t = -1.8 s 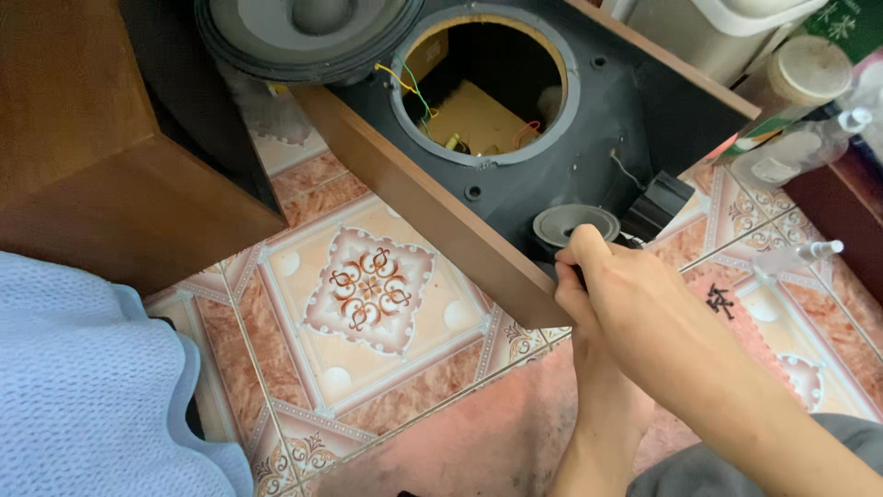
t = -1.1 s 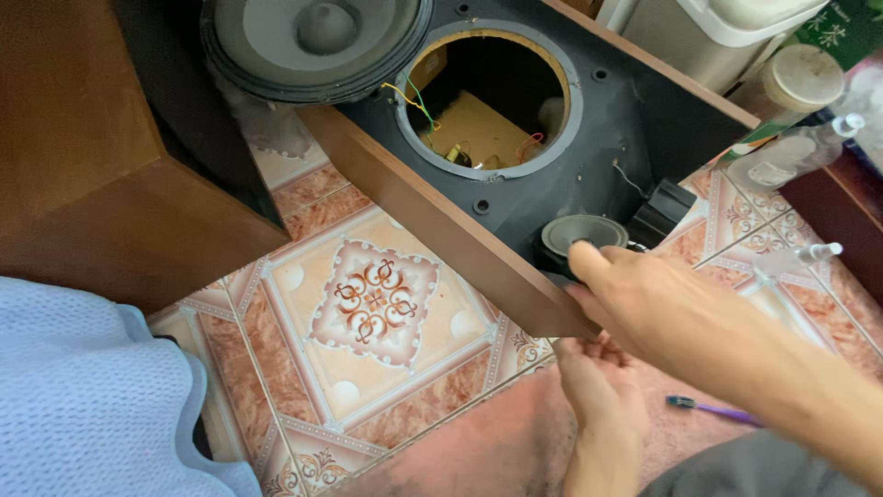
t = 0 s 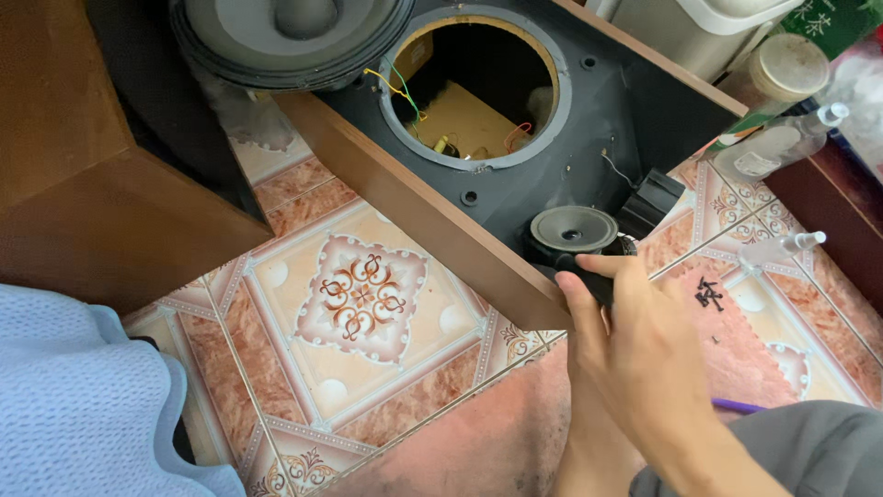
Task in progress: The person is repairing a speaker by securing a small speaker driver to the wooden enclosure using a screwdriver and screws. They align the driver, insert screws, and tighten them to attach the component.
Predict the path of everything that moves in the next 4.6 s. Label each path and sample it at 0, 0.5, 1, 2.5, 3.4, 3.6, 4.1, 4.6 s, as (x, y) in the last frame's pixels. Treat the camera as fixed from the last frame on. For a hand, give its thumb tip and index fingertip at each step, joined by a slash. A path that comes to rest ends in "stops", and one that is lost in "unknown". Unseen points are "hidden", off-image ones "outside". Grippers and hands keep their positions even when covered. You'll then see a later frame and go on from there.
black-handled screwdriver: (590, 280) hidden hidden (566, 271) stops
left hand: (629, 316)/(625, 283) (680, 293)/(666, 272) (611, 308)/(615, 297) (622, 281)/(602, 255) (605, 280)/(594, 259) (595, 279)/(589, 262) (612, 277)/(603, 258) (613, 271)/(592, 252)
right hand: (573, 289)/(590, 272) (583, 313)/(577, 301) (581, 301)/(583, 303) (580, 307)/(585, 309) (582, 318)/(576, 305) (563, 304)/(574, 290) (583, 309)/(582, 316) (579, 298)/(573, 292)

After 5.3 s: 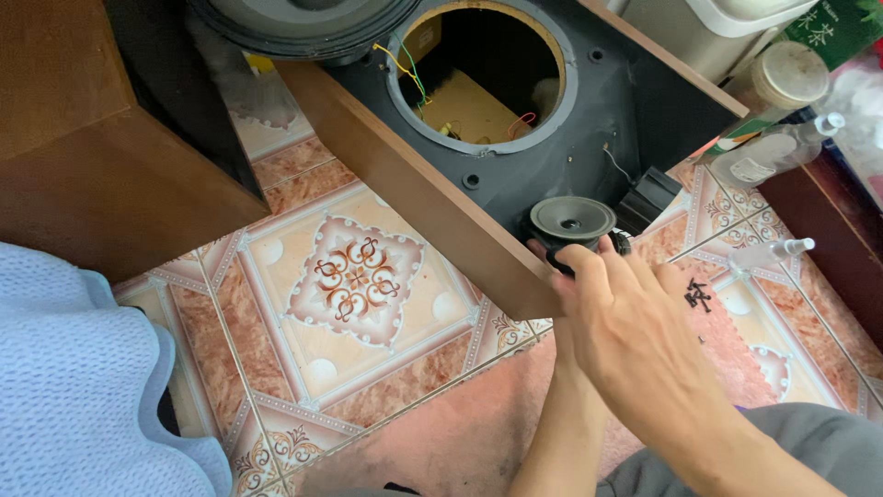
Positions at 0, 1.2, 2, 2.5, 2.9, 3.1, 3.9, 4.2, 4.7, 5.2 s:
black-handled screwdriver: (560, 262) (560, 259) (561, 255) (559, 257) (570, 266) (577, 272) (604, 296) (723, 289) (719, 223) (684, 218)
small round speaker driver: (573, 220) (573, 223) (571, 223) (573, 224) (575, 224) (577, 224) (568, 227) (552, 231) (527, 236) (555, 229)
left hand: (609, 285)/(609, 254) (618, 282)/(609, 257) (608, 272)/(595, 246) (612, 274)/(609, 250) (610, 283)/(609, 267) (616, 274)/(603, 241) (531, 262)/(556, 241) (519, 264)/(543, 241) (531, 264)/(548, 238) (563, 257)/(564, 231)
right hand: (562, 295)/(569, 273) (601, 305)/(576, 294) (605, 310)/(567, 276) (584, 316)/(561, 285) (560, 312)/(562, 268) (597, 312)/(561, 275) (664, 339)/(630, 304) (786, 297)/(752, 304) (741, 234)/(722, 229) (701, 234)/(679, 226)

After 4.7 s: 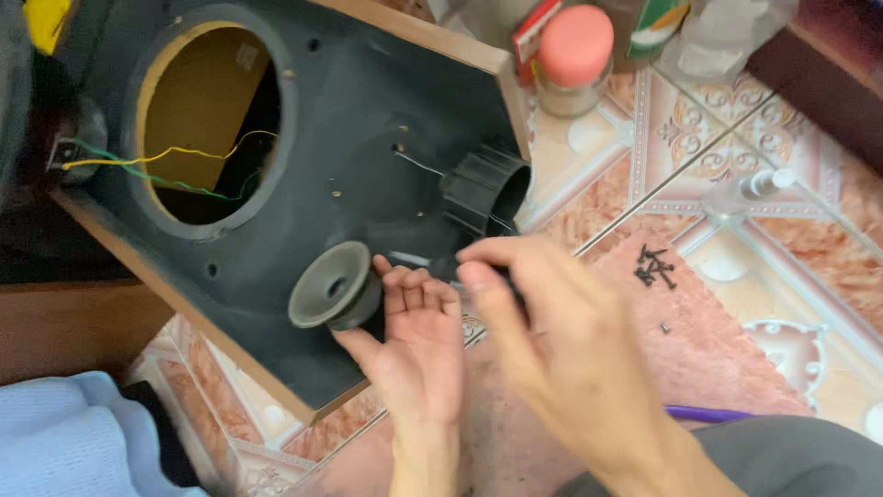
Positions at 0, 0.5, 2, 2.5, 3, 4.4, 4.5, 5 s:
black-handled screwdriver: (450, 269) (435, 256) (426, 267) (419, 265) (395, 259) (377, 254) stops
small round speaker driver: (334, 287) (332, 286) (340, 287) (330, 295) (314, 307) (350, 270) stops
left hand: (334, 324)/(383, 268) (343, 321)/(368, 271) (354, 300)/(383, 266) (342, 317)/(373, 275) (300, 324)/(296, 315) (345, 314)/(389, 282) (344, 313)/(389, 279) (341, 310)/(385, 270)
right hand: (476, 283)/(470, 270) (454, 277)/(447, 259) (419, 286)/(422, 260) (403, 298)/(423, 257) (382, 301)/(408, 277) (396, 271)/(404, 287) (413, 280)/(381, 264) (380, 276)/(368, 297)

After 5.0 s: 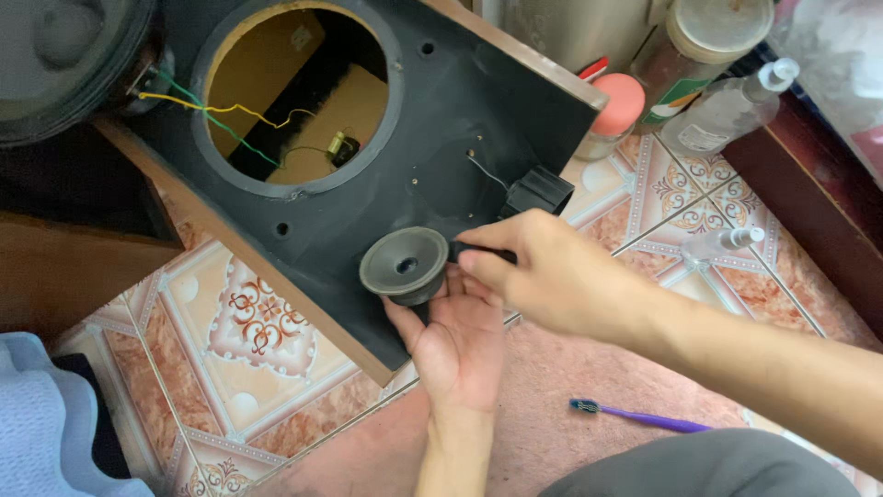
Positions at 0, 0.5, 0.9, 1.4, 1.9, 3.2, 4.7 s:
black-handled screwdriver: (466, 253) (460, 254) (461, 259) (471, 266) (453, 347) (476, 330) hidden
small round speaker driver: (406, 262) (408, 263) (413, 263) (410, 263) (361, 315) (348, 312) (336, 299)
left hand: (391, 300)/(435, 268) (377, 296)/(436, 255) (384, 294)/(432, 250) (382, 296)/(442, 259) (336, 339)/(405, 311) (358, 336)/(385, 307) (332, 331)/(391, 293)
right hand: (465, 269)/(449, 287) (465, 262)/(449, 281) (473, 284)/(474, 298) (470, 284)/(450, 275) (447, 364)/(439, 317) (485, 339)/(455, 306) (451, 354)/(447, 345)

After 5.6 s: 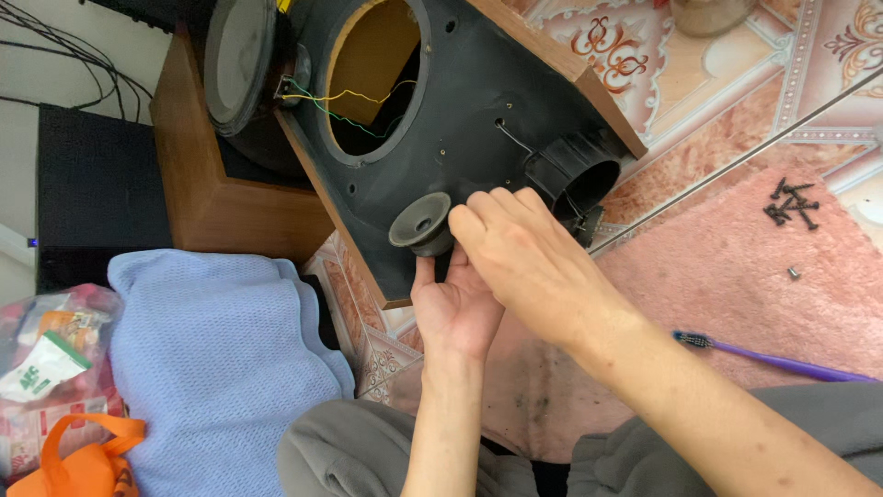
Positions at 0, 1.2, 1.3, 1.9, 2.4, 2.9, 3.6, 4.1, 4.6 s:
black-handled screwdriver: hidden (483, 221) (487, 222) (484, 221) (465, 219) (461, 218) (455, 218) (474, 220) (492, 222)
small round speaker driver: (421, 222) (421, 222) (420, 222) (420, 222) (425, 222) (433, 216) (443, 212) (441, 213) (449, 212)
left hand: (418, 247)/(461, 223) (426, 251)/(461, 230) (425, 250)/(460, 229) (425, 247)/(456, 231) (425, 253)/(462, 223) (430, 251)/(471, 225) (431, 247)/(475, 225) (435, 240)/(472, 243) (433, 244)/(482, 219)
right hand: (482, 253)/(472, 247) (493, 238)/(488, 223) (494, 237)/(486, 220) (487, 236)/(486, 223) (458, 231)/(487, 243) (493, 242)/(471, 226) (467, 237)/(465, 226) (466, 234)/(469, 213) (500, 235)/(494, 222)

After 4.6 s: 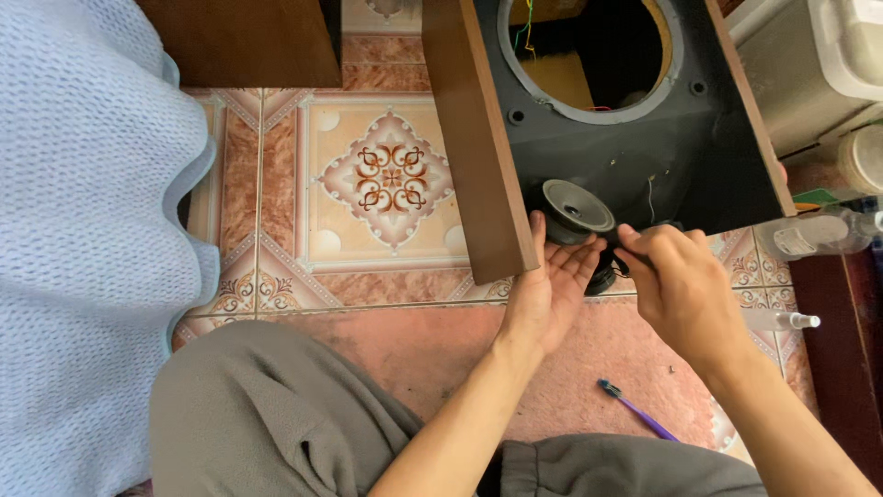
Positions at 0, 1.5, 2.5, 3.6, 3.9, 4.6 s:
black-handled screwdriver: (628, 248) (731, 316) (595, 282) (642, 294) (604, 305) (626, 295)
small round speaker driver: (578, 208) (580, 210) (574, 212) (625, 214) (611, 214) (588, 216)
left hand: (537, 223)/(580, 231) (537, 226)/(570, 223) (524, 207)/(551, 234) (612, 264)/(650, 185) (614, 241)/(628, 189) (592, 251)/(604, 204)
right hand: (626, 262)/(632, 250) (748, 333)/(710, 327) (577, 248)/(602, 224) (643, 307)/(628, 287) (613, 318)/(589, 298) (632, 310)/(619, 282)

